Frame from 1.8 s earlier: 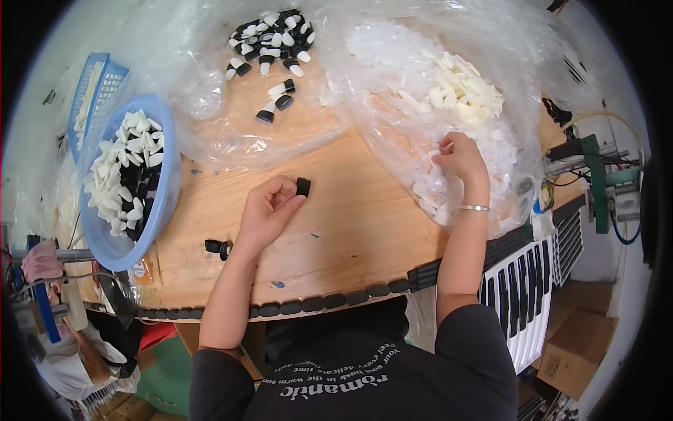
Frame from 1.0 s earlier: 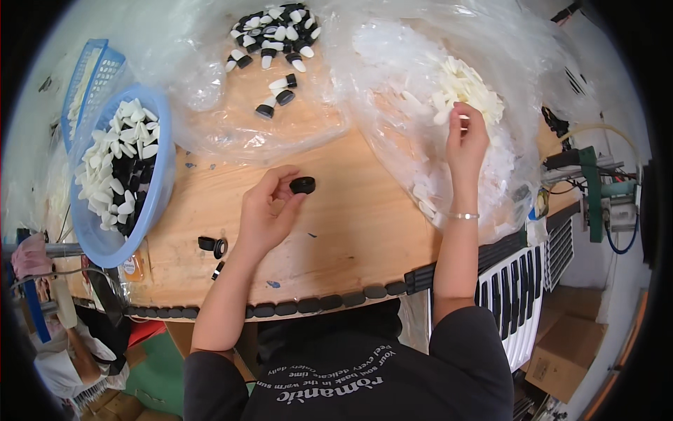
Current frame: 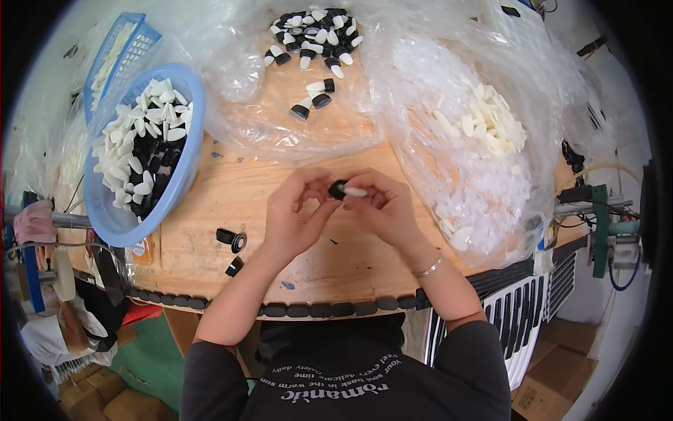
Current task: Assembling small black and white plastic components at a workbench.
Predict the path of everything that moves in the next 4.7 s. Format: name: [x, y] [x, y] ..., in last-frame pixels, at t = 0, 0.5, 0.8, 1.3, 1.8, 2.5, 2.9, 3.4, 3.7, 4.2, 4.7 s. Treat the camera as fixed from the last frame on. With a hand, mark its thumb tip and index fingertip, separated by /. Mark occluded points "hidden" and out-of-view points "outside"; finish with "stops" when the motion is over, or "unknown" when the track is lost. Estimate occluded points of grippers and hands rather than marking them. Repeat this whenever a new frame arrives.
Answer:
black oval plastic collar: [338, 189] [336, 189] [331, 189] [344, 187] [342, 183] [351, 186] [343, 201] stops
white plastic tip: [355, 192] [352, 192] [347, 196] [360, 190] [356, 185] [335, 190] [346, 204] hidden hidden hidden [342, 199]
left hand: [333, 200]/[330, 177] [321, 196]/[325, 182] [319, 194]/[323, 183] [324, 197]/[327, 186] [322, 192]/[323, 188] [325, 192]/[325, 190] [330, 204]/[333, 196] [330, 202]/[331, 193] [329, 203]/[331, 194] [338, 214]/[343, 189] [339, 210]/[337, 185]
right hand: [347, 199]/[345, 183] [345, 199]/[346, 184] [344, 201]/[344, 188] [343, 202]/[335, 184] [343, 198]/[346, 181] [344, 200]/[346, 180] [338, 215]/[358, 196] [351, 205]/[351, 198] [350, 210]/[351, 204] [349, 208]/[356, 205] [353, 206]/[356, 195]

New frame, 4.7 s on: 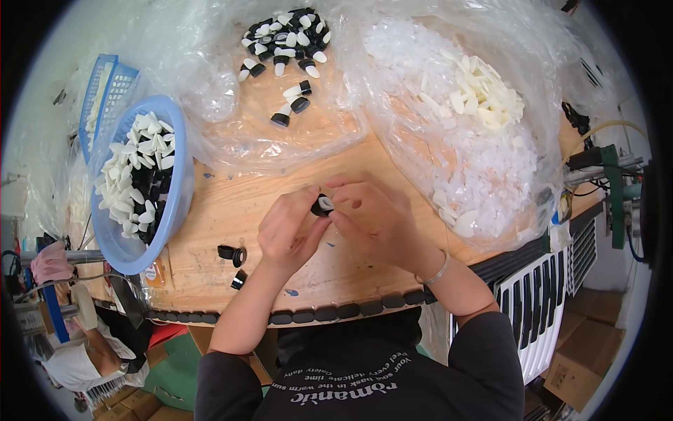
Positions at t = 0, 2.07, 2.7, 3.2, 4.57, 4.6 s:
black oval plastic collar: [322, 205] [325, 211] [328, 211] [328, 209] [303, 189] [306, 189]
white plastic tip: [325, 203] [324, 210] [326, 210] [325, 208] [302, 189] [305, 189]
translucent plastic insert: hidden hidden hidden hidden [421, 145] [404, 156]
left hand: [328, 213]/[316, 189] [318, 217]/[321, 206] [322, 216]/[327, 206] [323, 218]/[327, 207] [305, 198]/[292, 171] [308, 199]/[295, 172]
right hand: [336, 209]/[336, 197] [327, 221]/[328, 210] [331, 221]/[332, 208] [324, 218]/[333, 203] [420, 144]/[415, 139] [406, 153]/[401, 146]

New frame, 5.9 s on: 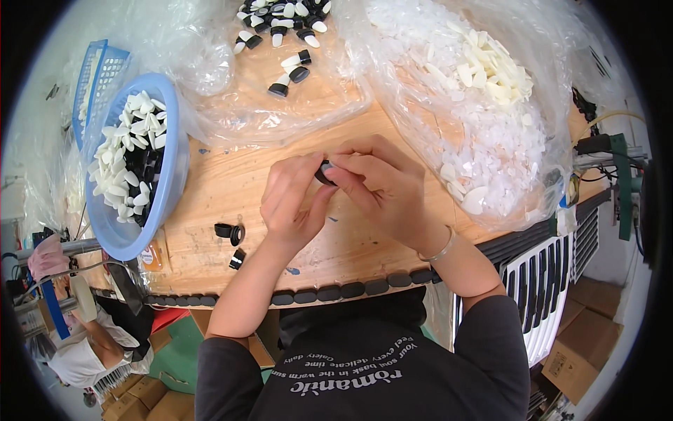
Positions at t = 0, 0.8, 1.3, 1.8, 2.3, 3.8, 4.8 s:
black oval plastic collar: [326, 173] [324, 179] [300, 162] [323, 168] [326, 164] [332, 173] [337, 187]
translucent plastic insert: [327, 168] [309, 165] [299, 163] [322, 169] [323, 166] [328, 176] hidden
translucent plastic insert: hidden hidden hidden hidden [446, 69] [341, 170] hidden
left hand: [326, 181]/[318, 154] [327, 184]/[324, 157] [308, 171]/[297, 142] [321, 180]/[316, 150] [322, 179]/[319, 146] [334, 194]/[329, 158] [335, 192]/[330, 165]
right hand: [331, 176]/[337, 165] [324, 179]/[315, 169] [407, 95]/[403, 94] [426, 82]/[427, 83] [442, 67]/[442, 64] [346, 174]/[342, 165] [334, 177]/[326, 168]

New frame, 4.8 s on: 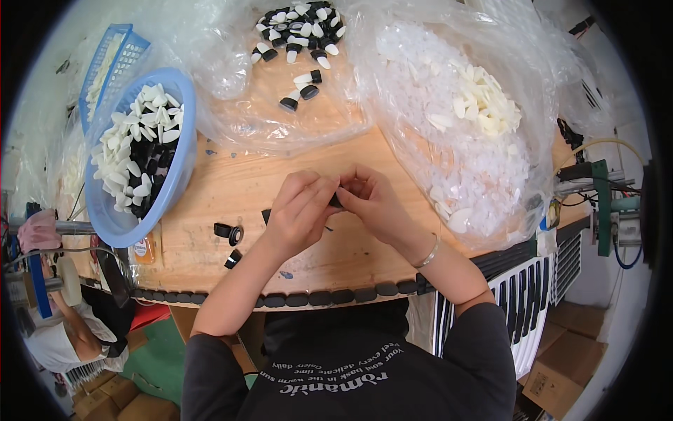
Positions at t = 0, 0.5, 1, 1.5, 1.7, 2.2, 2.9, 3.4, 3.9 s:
black oval plastic collar: [335, 199] [349, 160] [332, 84] [322, 96] stops
white plastic tip: hidden [331, 169] [316, 92] [310, 101] stops
black oval plastic collar: [267, 216] [267, 216] [267, 216] [281, 217] [310, 198] [337, 175] [333, 180] [333, 177] [345, 162]
white plastic tip: hidden hidden hidden hidden hidden [443, 126] [338, 181] [340, 183] [362, 165]
left hand: [334, 202]/[335, 177] [321, 181]/[319, 170] [262, 158]/[264, 159] [277, 224]/[282, 210] [304, 205]/[310, 192] [329, 188]/[342, 163] [329, 189]/[338, 169] [327, 189]/[336, 167] [330, 179]/[329, 164]
right hand: [336, 189]/[328, 181] [347, 172]/[341, 158] [332, 104]/[341, 91] [462, 112]/[463, 108] [441, 136]/[445, 134] [442, 130]/[442, 122] [349, 188]/[342, 180] [345, 192]/[337, 183] [345, 178]/[339, 165]

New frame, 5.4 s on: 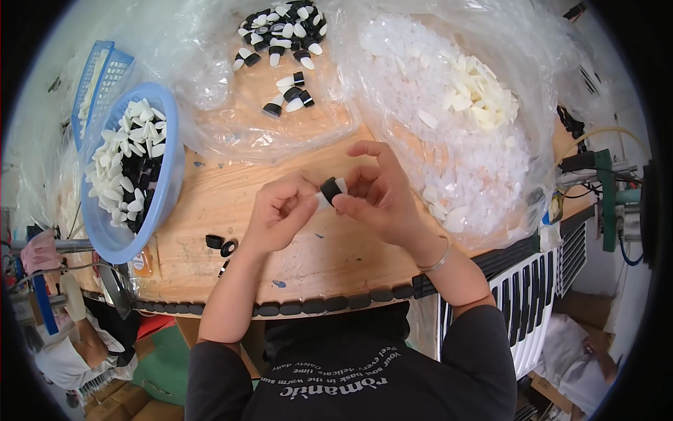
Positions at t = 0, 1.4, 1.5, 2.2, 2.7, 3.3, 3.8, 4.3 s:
black oval plastic collar: [331, 191] [329, 195] [328, 196] [324, 187] [311, 188] [328, 187] stops
white plastic tip: [334, 189] [330, 194] [330, 195] [325, 185] [310, 188] [328, 187] hidden hidden
translucent plastic insert: hidden hidden hidden hidden hidden [349, 176] [325, 187] [330, 189]
left hand: [318, 199]/[319, 202] [321, 198]/[324, 186] [320, 197]/[324, 188] [322, 198]/[316, 171] [313, 197]/[303, 166] [327, 196]/[318, 172] [324, 198]/[314, 173] [324, 198]/[321, 172]
right hand: [336, 205]/[347, 152] [335, 206]/[338, 196] [335, 206]/[338, 197] [326, 207]/[331, 192] [410, 144]/[398, 136] [361, 176]/[367, 167] [336, 196]/[336, 189] [332, 196]/[319, 179]

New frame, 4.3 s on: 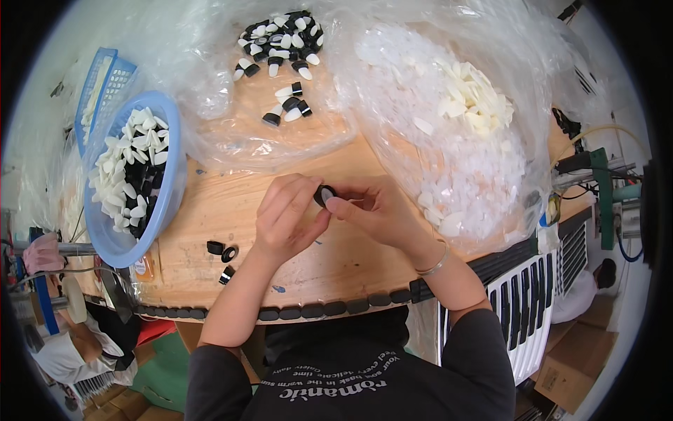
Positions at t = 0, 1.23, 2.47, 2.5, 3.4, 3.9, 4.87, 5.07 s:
black oval plastic collar: [325, 196] [305, 192] [330, 200] [330, 200] [339, 184] [333, 199] [330, 182] [325, 167]
white plastic tip: hidden hidden hidden hidden [320, 188] [323, 202] [311, 186] [307, 173]
translucent plastic insert: [327, 196] [303, 192] hidden hidden hidden hidden hidden hidden
left hand: [322, 205]/[318, 180] [307, 199]/[299, 172] [331, 213]/[327, 182] [332, 214]/[328, 183] [304, 187]/[305, 196] [316, 199]/[315, 209] [285, 183]/[292, 189] [216, 206]/[228, 196]
right hand: [329, 203]/[316, 187] [357, 170]/[353, 165] [330, 198]/[324, 191] [328, 198]/[323, 191] [336, 189]/[329, 178] [332, 205]/[323, 198] [331, 182]/[326, 181] [322, 158]/[317, 163]

